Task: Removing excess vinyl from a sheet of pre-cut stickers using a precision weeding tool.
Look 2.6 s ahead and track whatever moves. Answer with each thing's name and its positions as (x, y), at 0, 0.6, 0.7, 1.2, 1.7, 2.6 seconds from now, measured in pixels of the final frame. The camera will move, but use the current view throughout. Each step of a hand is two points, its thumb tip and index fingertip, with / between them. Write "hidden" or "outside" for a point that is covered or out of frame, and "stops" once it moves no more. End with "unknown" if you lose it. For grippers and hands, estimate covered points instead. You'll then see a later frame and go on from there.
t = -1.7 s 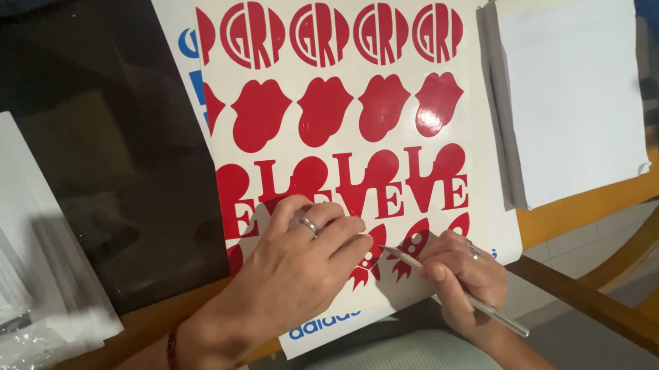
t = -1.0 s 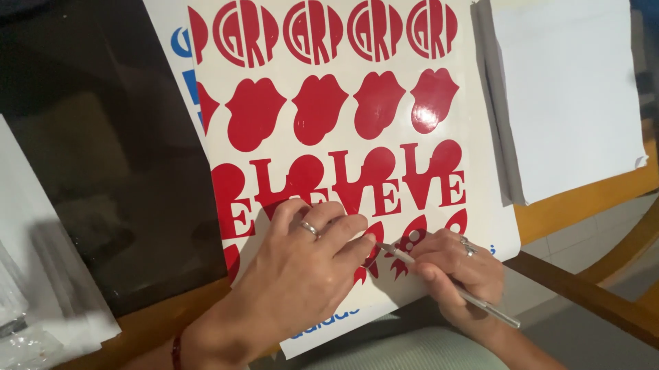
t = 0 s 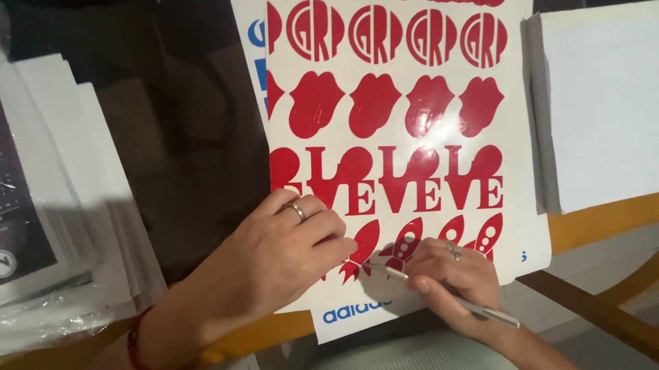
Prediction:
left hand: (327, 238)/(329, 255) (339, 249)/(338, 255) (342, 245)/(339, 253) (354, 251)/(339, 260) (344, 235)/(335, 258) (356, 260)/(360, 251)
right hand: (414, 279)/(409, 286) (410, 278)/(406, 282) (409, 279)/(405, 282) (407, 284)/(400, 282) (421, 271)/(415, 276) (410, 273)/(402, 274)

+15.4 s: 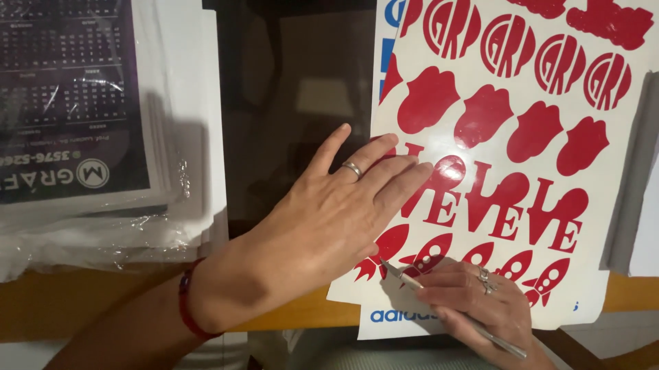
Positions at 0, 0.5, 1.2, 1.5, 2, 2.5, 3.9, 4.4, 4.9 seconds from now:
silver craft knife: (453, 310) (452, 307) (452, 306) (456, 307) (454, 308) (464, 305) (479, 314) (472, 315) (471, 316)
left hand: (365, 225)/(431, 164) (378, 242)/(427, 162) (376, 242)/(425, 162) (378, 245)/(426, 162) (379, 260)/(426, 163) (392, 253)/(442, 172) (380, 229)/(385, 221) (371, 220)/(381, 222) (380, 233)/(383, 221)
right hand: (437, 307)/(424, 290) (437, 309)/(418, 292) (436, 305)/(417, 288) (439, 304)/(421, 290) (436, 306)/(420, 289) (451, 308)/(431, 290) (465, 306)/(444, 299) (456, 309)/(437, 297) (453, 310)/(436, 297)

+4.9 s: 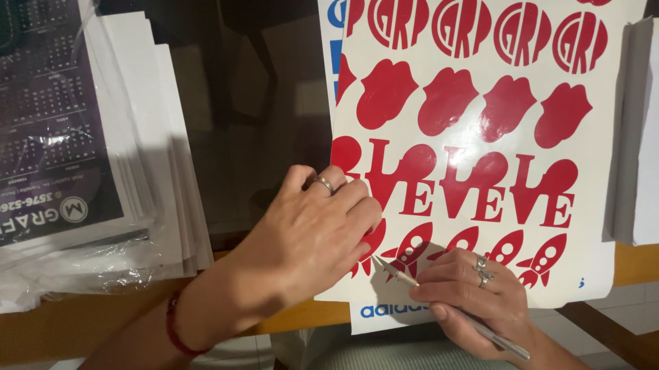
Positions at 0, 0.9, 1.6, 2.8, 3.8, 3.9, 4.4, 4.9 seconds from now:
silver craft knife: (452, 307) (438, 304) (398, 301) (435, 312) (441, 297) (438, 297) (456, 290) (457, 292)
left hand: (359, 233)/(361, 221) (331, 219)/(357, 226) (310, 211)/(348, 227) (330, 218)/(355, 218) (337, 218)/(359, 217) (339, 218)/(359, 217) (360, 234)/(366, 239) (363, 206)/(344, 226)
right hand: (433, 303)/(418, 291) (410, 325)/(402, 297) (374, 299)/(381, 297) (423, 325)/(416, 304) (424, 299)/(420, 283) (422, 297)/(413, 282) (448, 295)/(431, 286) (443, 287)/(430, 284)

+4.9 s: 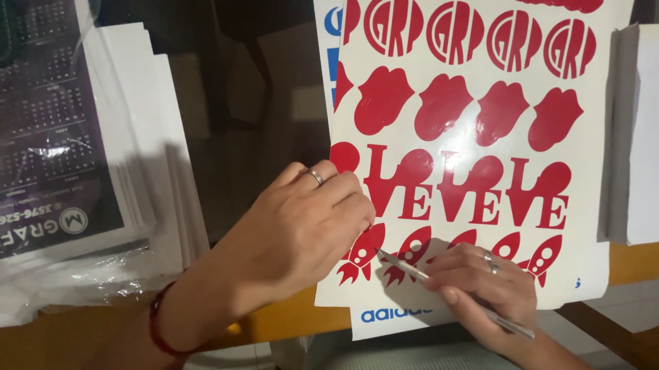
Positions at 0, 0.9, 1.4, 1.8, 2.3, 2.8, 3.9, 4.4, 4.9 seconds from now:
silver craft knife: (456, 293) (458, 291) (452, 290) (449, 289) (457, 286) (491, 304) (484, 296) hidden hidden
small wad of red vinyl scraps: hidden hidden hidden hidden hidden (346, 173) (335, 158) (305, 152) (341, 169)
left hand: (361, 209)/(343, 230) (338, 222)/(359, 215) (345, 215)/(357, 218) (343, 214)/(358, 212) (352, 224)/(367, 233) (343, 175)/(344, 170) (347, 163)/(341, 152) (328, 155)/(330, 114) (349, 174)/(356, 133)
right hand: (442, 289)/(429, 286) (444, 288)/(439, 274) (440, 282)/(430, 277) (435, 282)/(423, 278) (452, 289)/(430, 281) (486, 309)/(466, 289) (465, 293)/(448, 286) unknown

